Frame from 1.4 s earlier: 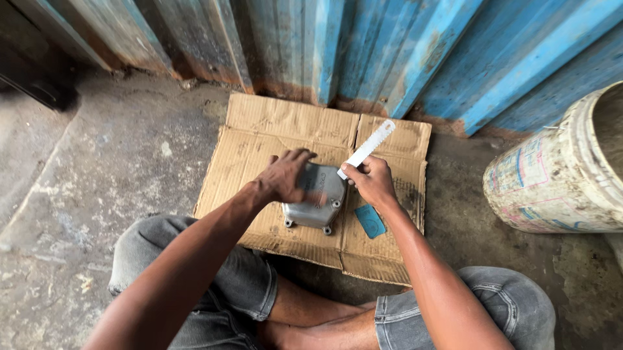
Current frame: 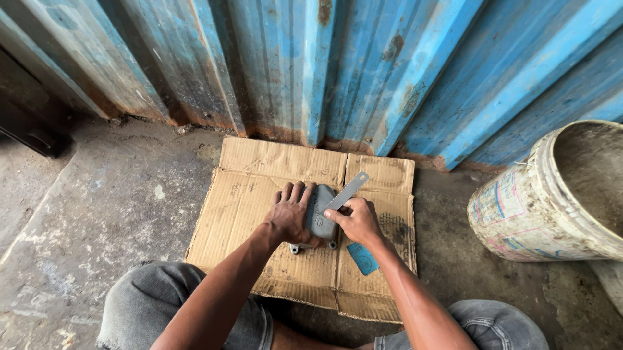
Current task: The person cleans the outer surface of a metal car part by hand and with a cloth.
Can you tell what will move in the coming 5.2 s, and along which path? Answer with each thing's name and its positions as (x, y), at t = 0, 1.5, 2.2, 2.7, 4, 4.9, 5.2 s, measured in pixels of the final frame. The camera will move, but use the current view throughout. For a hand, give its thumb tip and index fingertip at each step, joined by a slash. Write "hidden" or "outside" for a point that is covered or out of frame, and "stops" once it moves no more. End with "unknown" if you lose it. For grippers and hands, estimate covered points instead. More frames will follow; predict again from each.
flat steel hacksaw blade: (346, 193) (329, 183) (328, 184) (320, 187) (326, 187) stops

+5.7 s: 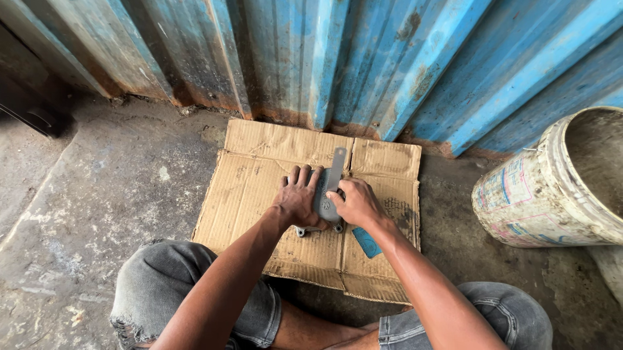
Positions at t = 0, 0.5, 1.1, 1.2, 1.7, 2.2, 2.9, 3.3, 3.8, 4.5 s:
gray metal engine cover: (320, 199) (322, 200) (327, 209) (327, 212) (322, 212) stops
flat steel hacksaw blade: (335, 172) (339, 170) (354, 169) (353, 173) (335, 179) (327, 189) (335, 171) stops
left hand: (330, 230)/(317, 166) (329, 231)/(316, 167) (349, 230)/(310, 175) (346, 232)/(313, 174) (331, 237)/(330, 182) (335, 234)/(336, 183) (334, 233)/(328, 182) stops
right hand: (331, 197)/(336, 198) (331, 194)/(342, 202) (339, 196)/(342, 195) (342, 201)/(343, 197) (337, 204)/(344, 206) (348, 202)/(336, 198) (336, 201)/(347, 203) (335, 205)/(344, 207) (334, 203)/(339, 200) (332, 200)/(339, 196)

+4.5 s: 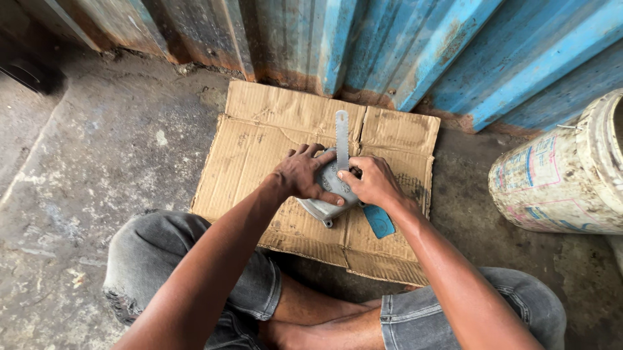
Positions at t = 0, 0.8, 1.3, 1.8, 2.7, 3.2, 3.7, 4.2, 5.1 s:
flat steel hacksaw blade: (342, 143) (331, 159) (346, 145) (347, 148) (344, 149) (362, 140) (382, 137) (350, 144) (346, 143)
left hand: (340, 207)/(335, 154) (340, 210)/(341, 152) (340, 209)/(337, 152) (338, 210)/(337, 152) (340, 209)/(336, 153) (346, 194)/(343, 153) (339, 157)/(344, 149) (332, 151)/(317, 132) (330, 150)/(318, 151)
right hand: (340, 173)/(347, 168) (357, 176)/(342, 163) (342, 176)/(352, 175) (343, 177)/(351, 175) (345, 175)/(351, 175) (350, 170)/(352, 166) (364, 164)/(365, 162) (343, 175)/(349, 173) (339, 174)/(347, 175)

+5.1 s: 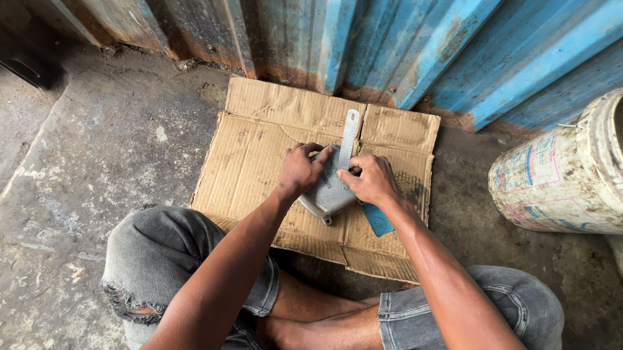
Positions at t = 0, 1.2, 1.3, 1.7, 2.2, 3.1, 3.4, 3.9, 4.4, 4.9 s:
gray metal engine cover: (328, 183) (345, 188) (347, 189) (341, 187) stops
flat steel hacksaw blade: (348, 142) (386, 145) (389, 144) (378, 143) (378, 141) (374, 141) (374, 140) (402, 138) (410, 157) (396, 149)
left hand: (331, 149)/(319, 150) (328, 160)/(300, 157) (330, 161)/(300, 156) (340, 147)/(320, 145) (343, 146)/(324, 153) (343, 147)/(324, 156) (342, 148)/(324, 157) (343, 148)/(324, 157) (343, 147)/(324, 155) (350, 179)/(335, 150)
right hand: (340, 174)/(349, 174) (360, 166)/(362, 163) (365, 166)/(364, 165) (358, 171)/(360, 169) (360, 168)/(363, 167) (357, 169)/(360, 167) (357, 171)/(361, 172) (377, 159)/(378, 146) (371, 167)/(385, 163) (367, 166)/(370, 161)

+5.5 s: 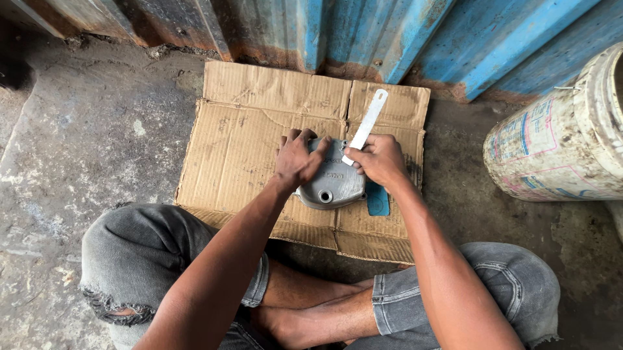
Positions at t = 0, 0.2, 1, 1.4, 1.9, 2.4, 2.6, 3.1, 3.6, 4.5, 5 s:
gray metal engine cover: (331, 174) (331, 174) (331, 173) (330, 175) (331, 173) (331, 176) (332, 175) (332, 177) (327, 183) (323, 162) (323, 161)
flat steel hacksaw blade: (365, 125) (362, 124) (359, 126) (361, 125) (361, 125) (358, 127) (356, 126) (361, 128) (386, 139) (348, 119) (345, 115)
left hand: (331, 141)/(312, 136) (330, 141)/(311, 138) (331, 141)/(310, 140) (331, 142)/(311, 139) (331, 142)/(310, 141) (331, 141)/(311, 138) (332, 142)/(311, 141) (332, 140)/(307, 141) (309, 149)/(288, 166) (310, 124)/(290, 138) (312, 125)/(290, 143)
right hand: (346, 152)/(349, 150) (344, 150)/(347, 148) (343, 155)/(348, 155) (345, 151)/(349, 151) (345, 153)/(350, 154) (344, 153)/(349, 154) (343, 156)/(347, 156) (346, 156)/(352, 157) (358, 156)/(359, 160) (331, 142)/(333, 143) (329, 139)/(333, 141)

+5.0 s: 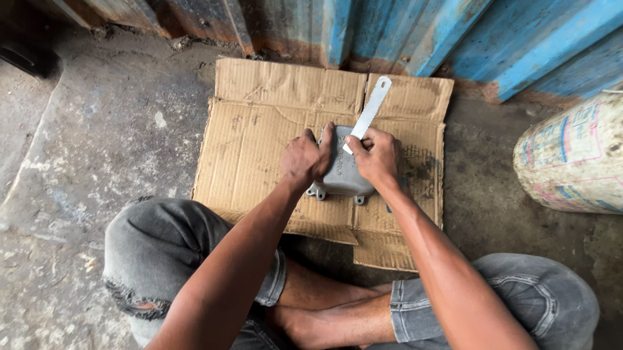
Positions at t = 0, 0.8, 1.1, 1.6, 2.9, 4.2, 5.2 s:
flat steel hacksaw blade: (368, 115) (371, 116) (366, 119) (359, 125) (341, 120) (337, 136) (345, 121)
right hand: (350, 140)/(354, 142) (347, 141)/(353, 146) (345, 145)/(352, 148) (341, 154)/(350, 154) (338, 153)/(349, 153) (342, 151)/(342, 136) (345, 149)/(351, 147)

